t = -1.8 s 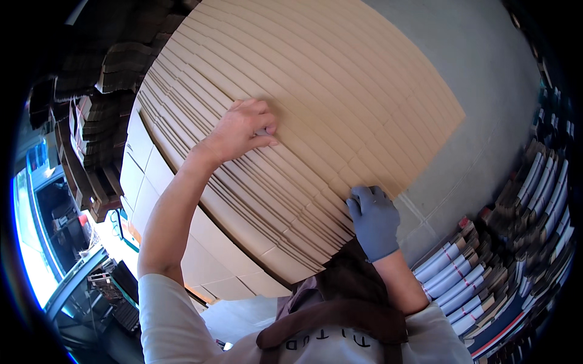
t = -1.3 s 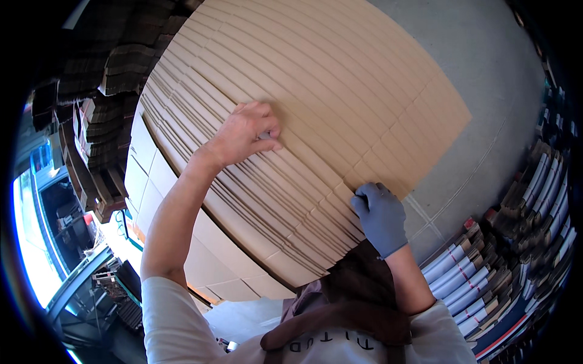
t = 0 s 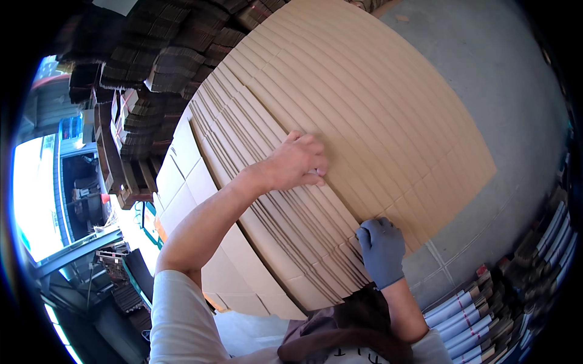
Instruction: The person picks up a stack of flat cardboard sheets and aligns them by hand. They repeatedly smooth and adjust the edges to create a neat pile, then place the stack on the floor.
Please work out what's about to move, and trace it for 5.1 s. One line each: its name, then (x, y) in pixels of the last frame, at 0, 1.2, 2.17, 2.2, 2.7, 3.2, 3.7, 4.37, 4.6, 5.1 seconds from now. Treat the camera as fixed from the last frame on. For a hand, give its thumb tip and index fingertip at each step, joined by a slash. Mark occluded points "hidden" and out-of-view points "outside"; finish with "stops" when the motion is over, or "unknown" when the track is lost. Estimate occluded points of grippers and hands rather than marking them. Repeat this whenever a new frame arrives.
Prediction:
stack of flat brown cardboard sheets: (314, 155) (302, 159) (312, 170) (312, 170) (305, 163) (312, 172) (296, 163) stops
right hand: (361, 229)/(366, 229) (363, 228)/(368, 230) (381, 214)/(389, 201) (380, 214)/(389, 198) (350, 201)/(360, 179) (355, 199)/(362, 175) (340, 190)/(353, 161) stops

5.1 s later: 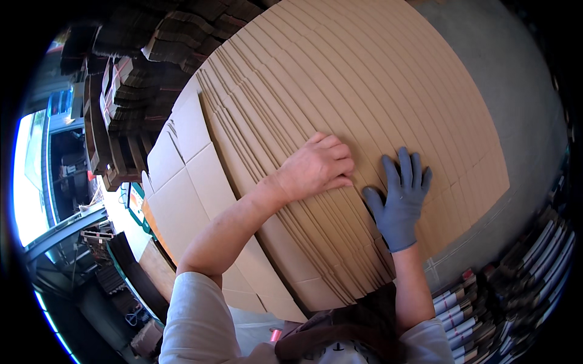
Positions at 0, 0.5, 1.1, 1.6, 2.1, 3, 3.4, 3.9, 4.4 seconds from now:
stack of flat brown cardboard sheets: (319, 155) (335, 165) (358, 165) (369, 167) (329, 152) (335, 182) (323, 171) stops
left hand: (349, 185)/(344, 175) (345, 187)/(341, 175) (336, 189)/(335, 175) (327, 188)/(331, 177) (329, 193)/(332, 177) (373, 239)/(377, 229) (373, 240)/(376, 232) (374, 240)/(375, 232) (339, 193)/(338, 182)
right hand: (368, 188)/(386, 160) (368, 188)/(386, 159) (363, 189)/(383, 160) (362, 191)/(379, 162) (378, 188)/(390, 162) (387, 224)/(403, 201) (387, 225)/(403, 203) (388, 226)/(403, 203) (357, 196)/(373, 168)

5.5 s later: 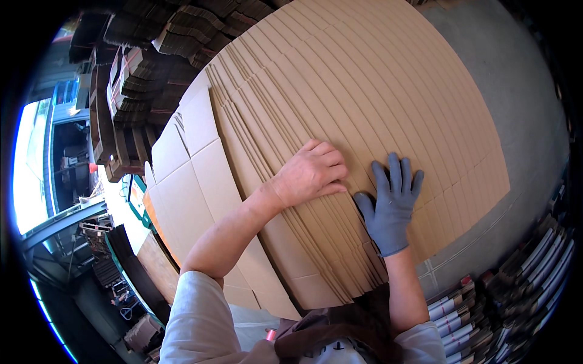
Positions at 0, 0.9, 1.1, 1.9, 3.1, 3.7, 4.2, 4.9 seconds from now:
stack of flat brown cardboard sheets: (317, 157) (264, 182) (264, 182) (279, 172) (258, 205) (235, 221) (221, 233) (238, 220)
left hand: (343, 191)/(338, 179) (366, 178)/(361, 166) (374, 173)/(370, 159) (357, 197)/(344, 182) (250, 263)/(235, 258) (218, 274)/(214, 276) (209, 270)/(210, 272) (220, 291)/(218, 287)
right hand: (360, 194)/(376, 165) (382, 174)/(394, 148) unknown

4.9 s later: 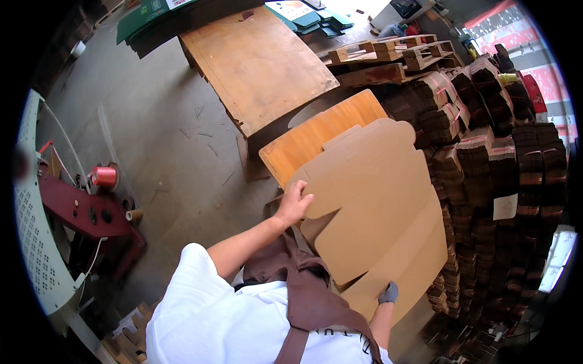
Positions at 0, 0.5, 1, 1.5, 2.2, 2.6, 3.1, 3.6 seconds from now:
stack of flat brown cardboard sheets: (369, 214) (354, 201) (333, 177) (364, 212) (383, 242) (373, 220) (377, 216) (393, 244)
left hand: (306, 194)/(301, 185) (271, 182)/(271, 179) (233, 149)/(232, 143) (309, 214)/(319, 202) (349, 257)/(362, 245) (346, 263)/(359, 250) (350, 268)/(363, 256) (375, 270)/(384, 269)
right hand: (387, 278)/(385, 275) (372, 266)/(370, 267) (354, 238)/(352, 236) (351, 273)/(350, 270) (379, 281)/(387, 279) (377, 269)/(389, 267) stops

